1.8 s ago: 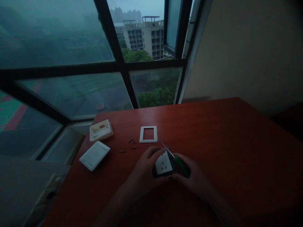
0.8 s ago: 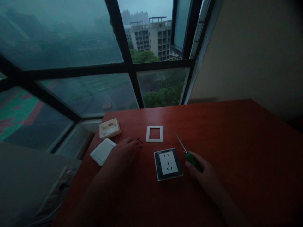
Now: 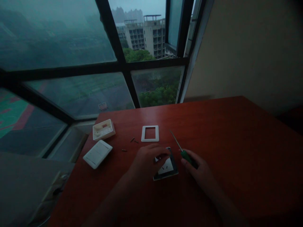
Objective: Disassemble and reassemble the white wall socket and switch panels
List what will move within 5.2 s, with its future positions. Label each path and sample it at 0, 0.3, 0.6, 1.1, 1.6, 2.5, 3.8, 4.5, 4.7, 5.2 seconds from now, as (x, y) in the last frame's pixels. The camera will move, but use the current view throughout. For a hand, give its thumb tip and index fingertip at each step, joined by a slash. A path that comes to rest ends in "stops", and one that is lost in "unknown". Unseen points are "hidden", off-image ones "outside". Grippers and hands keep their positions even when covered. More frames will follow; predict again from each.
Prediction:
green-handled screwdriver: (184, 154) (184, 154) (183, 154) (183, 154) (182, 154) (182, 155) (182, 154) (190, 154) (196, 154) (218, 156)
left hand: (165, 156)/(169, 155) (170, 158)/(174, 159) (170, 158)/(173, 160) (170, 158)/(173, 159) (170, 158)/(172, 160) (171, 159)/(174, 160) (168, 181)/(170, 154) (167, 183)/(171, 151) (168, 180)/(170, 150) (168, 180)/(170, 152)
right hand: (183, 159)/(180, 151) (182, 159)/(179, 151) (182, 159)/(179, 151) (182, 160)/(179, 151) (182, 160)/(178, 151) (180, 160)/(178, 152) (181, 159)/(179, 151) (193, 166)/(189, 151) (204, 165)/(199, 152) (228, 156)/(235, 148)

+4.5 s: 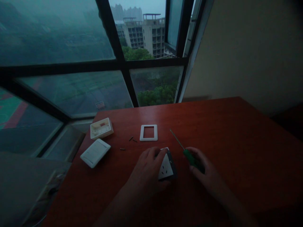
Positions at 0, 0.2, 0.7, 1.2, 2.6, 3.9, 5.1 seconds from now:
green-handled screwdriver: (187, 153) (193, 153) (215, 155) (203, 156) (200, 158) (180, 153) (181, 150)
right hand: (190, 165)/(187, 150) (201, 163)/(196, 151) (224, 154)/(230, 147) (205, 155)/(213, 149) (200, 156)/(205, 150) (180, 153)/(180, 143) (186, 152)/(178, 144)

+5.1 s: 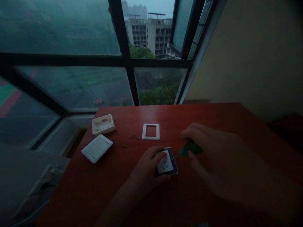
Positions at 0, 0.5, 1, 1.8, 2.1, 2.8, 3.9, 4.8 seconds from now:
left hand: (166, 178)/(169, 154) (159, 179)/(159, 152) (160, 178)/(160, 153) (160, 178)/(159, 154) (160, 178)/(158, 156) (160, 177)/(159, 155) (160, 177)/(159, 153) (159, 177)/(159, 151)
right hand: (191, 152)/(183, 144) (189, 153)/(184, 149) (180, 150)/(182, 147) (183, 145)/(184, 144) (180, 145)/(183, 143) (182, 151)/(179, 148) (187, 153)/(181, 148) (181, 148)/(188, 145)

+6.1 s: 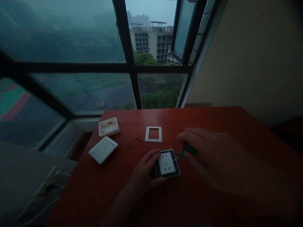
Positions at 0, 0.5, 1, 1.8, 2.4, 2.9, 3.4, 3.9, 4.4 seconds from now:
green-handled screwdriver: (184, 152) (184, 152) (184, 152) (187, 152) (186, 151) (182, 155) (184, 143) (185, 137) (183, 138)
left hand: (162, 179)/(162, 153) (162, 178)/(162, 153) (163, 179)/(162, 154) (163, 180)/(162, 153) (163, 180)/(162, 153) (163, 180)/(162, 153) (163, 179)/(162, 153) (136, 142)/(139, 139) (138, 145)/(141, 146)
right hand: (187, 152)/(181, 146) (185, 150)/(182, 146) (187, 150)/(182, 146) (180, 151)/(190, 150) (188, 145)/(191, 145) (182, 147)/(186, 149) unknown

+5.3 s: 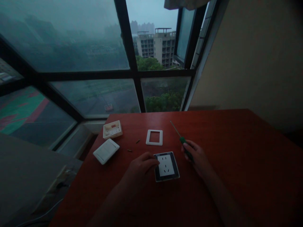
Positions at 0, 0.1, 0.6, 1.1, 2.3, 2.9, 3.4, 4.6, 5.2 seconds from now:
green-handled screwdriver: (183, 141) (184, 141) (183, 141) (183, 142) (190, 151) (178, 158) (178, 161) (178, 159) (174, 159)
small metal screw: (141, 143) (141, 143) (141, 143) (141, 143) (141, 143) (159, 167) stops
left hand: (156, 165)/(161, 165) (156, 165)/(161, 166) (156, 166)/(161, 167) (156, 167)/(160, 168) (162, 185)/(158, 154) (163, 186)/(159, 154) stops
right hand: (185, 143)/(182, 144) (185, 144)/(182, 144) (184, 144)/(181, 144) (184, 144)/(181, 145) (199, 152)/(195, 147) (182, 156)/(179, 154) (181, 159)/(179, 158) (181, 159)/(179, 158) (176, 158)/(175, 158)

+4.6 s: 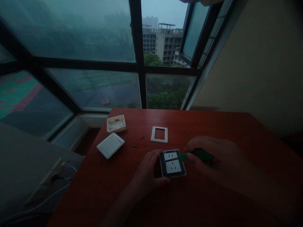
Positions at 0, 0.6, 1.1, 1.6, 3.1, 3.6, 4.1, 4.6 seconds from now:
green-handled screwdriver: (188, 156) (186, 157) (181, 152) (173, 149) (173, 147) (174, 149) (173, 147) (171, 144)
left hand: (167, 183)/(163, 151) (166, 183)/(163, 151) (167, 182)/(164, 152) (167, 181)/(164, 152) (167, 180)/(164, 152) (166, 180)/(164, 152) (166, 178)/(164, 152) (163, 173)/(163, 149)
right hand: (192, 156)/(189, 155) (188, 155)/(187, 155) (176, 153)/(178, 152) (166, 151)/(167, 146) (169, 150)/(168, 145) (169, 153)/(171, 148) (169, 149)/(166, 144) (166, 144)/(165, 140)

